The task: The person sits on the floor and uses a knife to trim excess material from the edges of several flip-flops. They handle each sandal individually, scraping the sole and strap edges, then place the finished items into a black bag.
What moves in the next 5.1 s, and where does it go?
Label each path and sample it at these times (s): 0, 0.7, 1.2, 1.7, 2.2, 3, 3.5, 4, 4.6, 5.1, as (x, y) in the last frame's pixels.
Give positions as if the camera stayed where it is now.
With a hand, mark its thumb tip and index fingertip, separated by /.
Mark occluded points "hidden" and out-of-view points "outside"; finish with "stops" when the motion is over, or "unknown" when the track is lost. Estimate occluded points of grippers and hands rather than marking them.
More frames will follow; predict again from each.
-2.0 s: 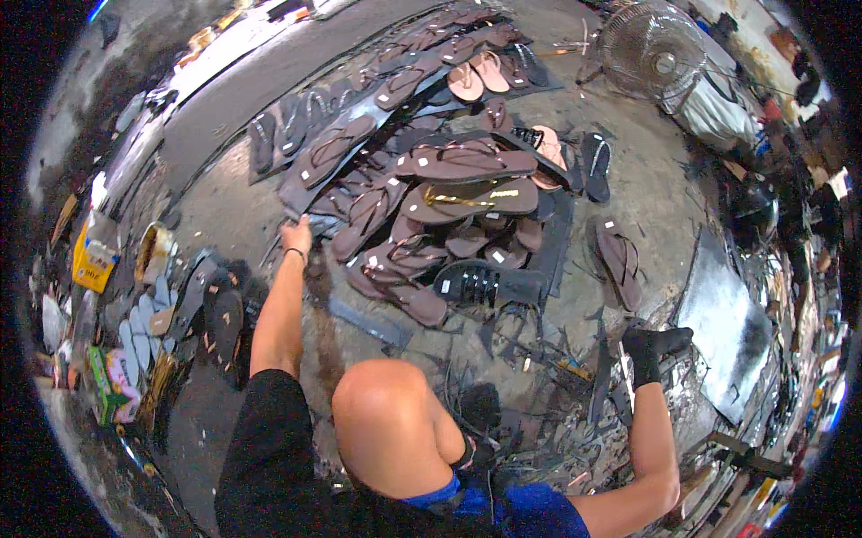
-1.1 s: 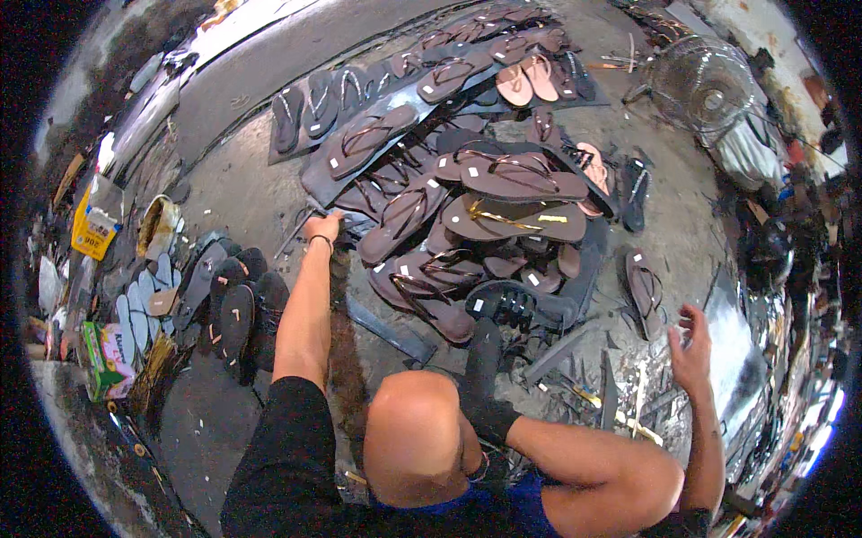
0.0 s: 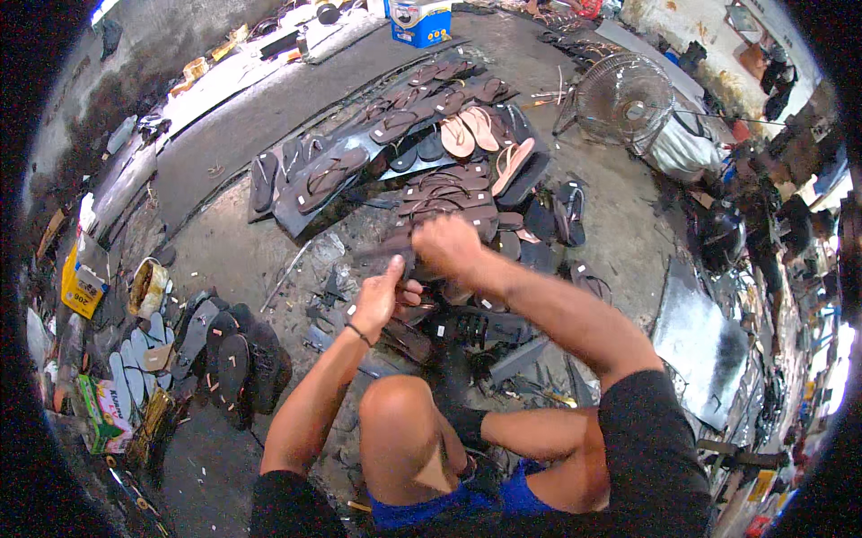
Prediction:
long black rubber sheet with a row of flip-flops: (444, 199) (556, 93) (676, 125) (787, 356) (602, 367) (601, 367) (596, 390) (619, 406) (649, 388) (629, 355)
olive-brown flip-flop with gold strap: hidden hidden hidden hidden (664, 275) (658, 281) (629, 326) (598, 362) (557, 403) (632, 344)
left hand: (401, 266)/(414, 289) (532, 284)/(582, 232) (744, 82)/(773, 54) (632, 317)/(616, 288) (542, 452)/(521, 439) (572, 361)/(553, 370) (570, 400)/(555, 389) (546, 460)/(545, 431) (561, 454)/(551, 428) (580, 379)/(551, 371)
right hand: (428, 249)/(432, 246) (704, 312)/(719, 264) outside/(644, 525) (749, 502)/(766, 476) (549, 464)/(551, 459) (577, 452)/(589, 439) (560, 462)/(569, 451) (614, 441)/(594, 448) (619, 451)/(614, 452) (612, 400)/(606, 411)

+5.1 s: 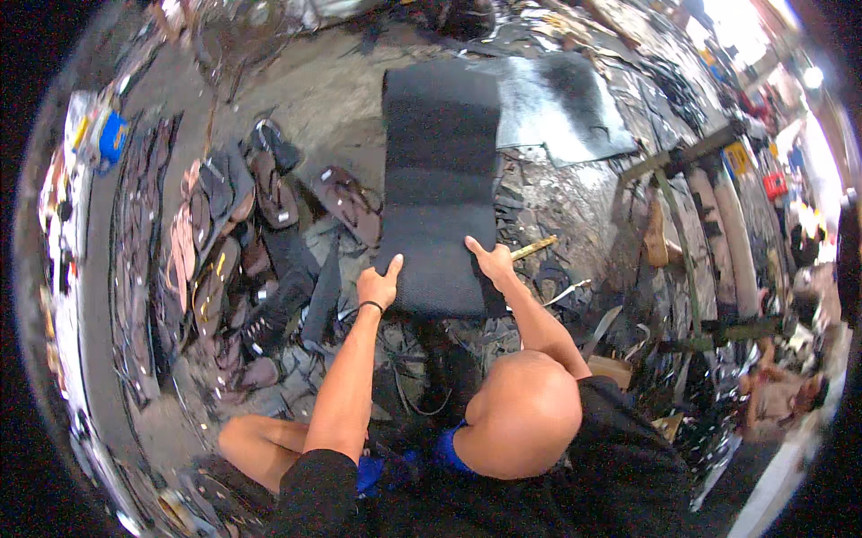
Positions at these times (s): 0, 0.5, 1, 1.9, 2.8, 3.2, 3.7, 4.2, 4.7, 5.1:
long black rubber sheet with a row of flip-flops: (439, 188) (512, 173) (513, 238) (502, 250) (530, 261) (533, 275) (505, 304) (492, 321) (513, 270) (532, 275)
long knife with wooden handle: (599, 334) (599, 334) (578, 380) (632, 404) (601, 420) (566, 435) (432, 450) (341, 367) (382, 398) (495, 410)
olive-brown flip-flop with gold strap: (364, 207) (324, 52) (332, 230) (342, 276) (399, 239) (392, 278) (383, 327) (390, 349) (399, 341) (385, 318)
brown flip-flop with shiny bronze strap: hidden (365, 106) (370, 239) (381, 270) (463, 224) (458, 259) (433, 300) (438, 324) (435, 309) (435, 287)
left hand: (402, 259)/(381, 275) (503, 211)/(530, 190) (456, 282)/(465, 271) (343, 319)/(340, 317) (436, 261)/(440, 243) (421, 319)/(427, 295) (359, 377)/(379, 400) (353, 406)/(375, 435) (373, 369)/(391, 360) (394, 332)/(399, 328)
right hand: (467, 239)/(482, 248) (458, 217)/(448, 212) (561, 403)/(573, 397) (611, 416)/(621, 409) (583, 415)/(592, 402) (532, 423)/(535, 406) (449, 466)/(452, 444) (361, 379)/(366, 358) (386, 433)/(390, 402) (486, 449)/(491, 427)

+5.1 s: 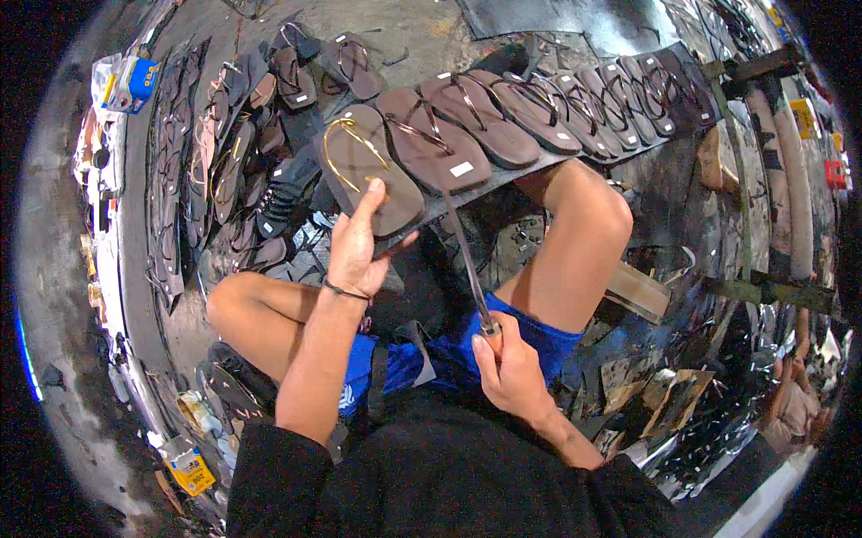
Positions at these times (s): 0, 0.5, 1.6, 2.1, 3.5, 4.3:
long black rubber sheet with a row of flip-flops: (532, 114) (533, 123) (536, 125) (550, 121) stops
long knife with wooden handle: (471, 272) (438, 239) (396, 159) (345, 160) (246, 299) (416, 309)
olive-brown flip-flop with gold strap: (370, 169) (375, 194) (372, 208) (359, 312) (294, 378) (307, 256)
brown flip-flop with shiny bronze strap: (431, 140) (433, 163) (431, 173) (431, 154) stops
left hand: (377, 182)/(388, 183) (382, 217)/(395, 215) (375, 227)/(390, 219) (358, 347)/(354, 307) (259, 338)/(259, 298) (326, 266)/(335, 249)
right hand: (477, 342)/(489, 316) (445, 277)/(459, 259) (418, 200)/(424, 184) (354, 252)/(374, 255) (317, 319)/(321, 290) (463, 376)/(467, 351)

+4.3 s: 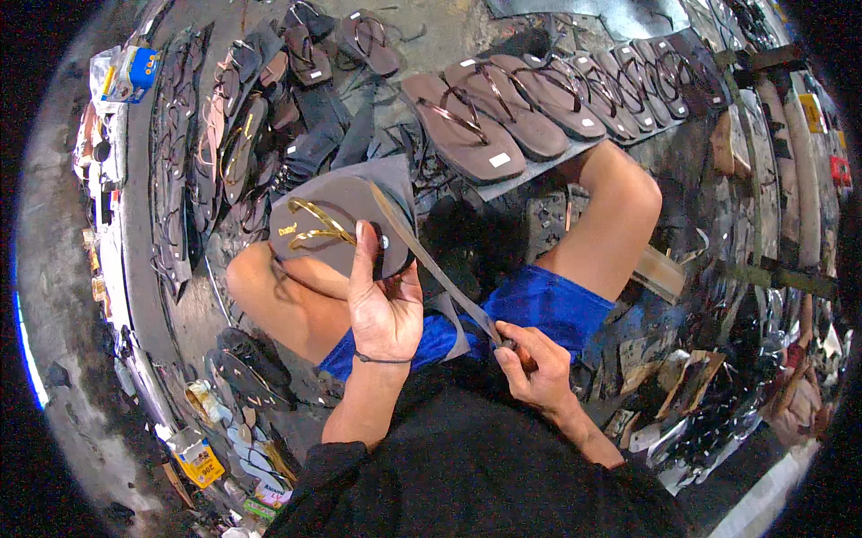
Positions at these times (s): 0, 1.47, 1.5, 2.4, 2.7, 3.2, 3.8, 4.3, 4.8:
long knife with wooden handle: (448, 282) (303, 241) (300, 236) (366, 328) (333, 321) (283, 331) (275, 194) (417, 216) (434, 325)
olive-brown flip-flop with gold strap: (337, 226) (331, 309) (328, 308) (347, 380) (352, 382) (368, 382) (315, 232) (343, 268) (338, 286)
left hand: (358, 237)/(367, 219) (333, 347)/(351, 336) (334, 350)/(352, 338) (264, 319)/(276, 293) (302, 339)/(298, 305) (356, 358)/(345, 310) (291, 244)/(311, 203) (338, 280)/(361, 259) (335, 300)/(356, 284)
right hand: (497, 351)/(501, 325) (374, 287)/(365, 255) (367, 278)/(360, 246) (451, 359)/(443, 330) (442, 338)/(432, 304) (374, 326)/(354, 290) (404, 262)/(398, 200) (483, 297)/(477, 268) (501, 366)/(500, 338)

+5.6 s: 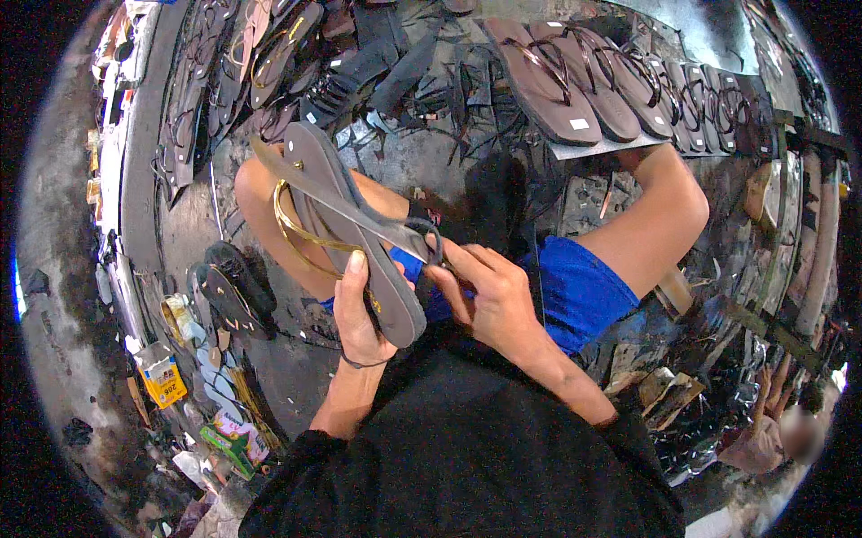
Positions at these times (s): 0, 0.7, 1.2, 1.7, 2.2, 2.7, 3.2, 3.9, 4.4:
long black rubber sheet with a row of flip-flops: (644, 94) (644, 94) (644, 94) (625, 79) (616, 85) (606, 89) (621, 95) stops
long knife with wooden handle: (364, 218) (350, 195) (632, 152) (534, 170) (525, 155) (513, 160) (477, 97) (410, 220) (405, 288)
olive-brown flip-flop with gold strap: (350, 231) (363, 212) (274, 24) (315, 34) stops
brown flip-flop with shiny bronze strap: (541, 83) (541, 83) (541, 83) (457, 49) (454, 82) (457, 110) (452, 126) (312, 270) (348, 300)
left hand: (342, 249)/(384, 259) (396, 260)/(398, 246) (500, 99)/(530, 115) (460, 60)/(466, 73) (460, 109)/(469, 107) (464, 138)/(475, 134) (444, 157)/(462, 153) (208, 206)/(240, 181) (265, 211)/(298, 197)
right hand: (437, 268)/(440, 237) (411, 272)/(432, 250) (589, 225)/(600, 200) (533, 258)/(545, 231) (529, 219)/(546, 208) (508, 181)/(514, 162) (454, 108)/(465, 96) (486, 290)/(487, 261) (480, 343)/(480, 316)

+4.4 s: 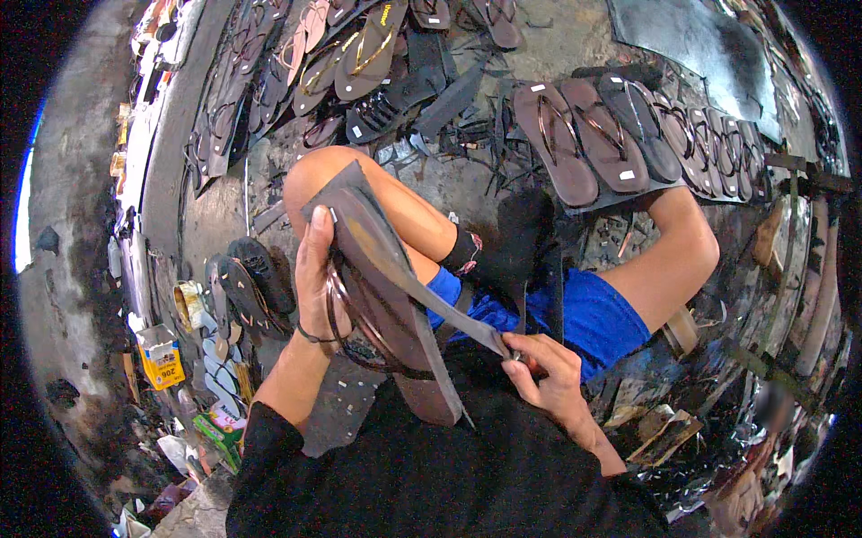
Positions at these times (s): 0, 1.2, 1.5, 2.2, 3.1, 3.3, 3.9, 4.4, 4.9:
long knife with wooden handle: (438, 304) (422, 272) (439, 213) (521, 247) (419, 233) (396, 187) (389, 142) (427, 269) (403, 224)
brown flip-flop with shiny bronze strap: (384, 309) (418, 341) (401, 323) (422, 171) (400, 247) (400, 246) (410, 262) (374, 311) (405, 313)
left hand: (316, 214)/(348, 206) (443, 308)/(450, 271) (462, 323)/(464, 245) (418, 163)/(431, 151) (386, 259)/(412, 259) (384, 258)/(414, 257) (401, 199)/(403, 189) (344, 225)/(369, 218) (432, 268)/(439, 243)
right hand: (502, 361)/(506, 336) (525, 327)/(522, 298) (497, 271)/(476, 193) (553, 323)/(564, 297) (479, 295)/(479, 269) (449, 244)/(455, 218) (460, 214)/(453, 185) (500, 317)/(507, 289) (511, 265)/(505, 229)

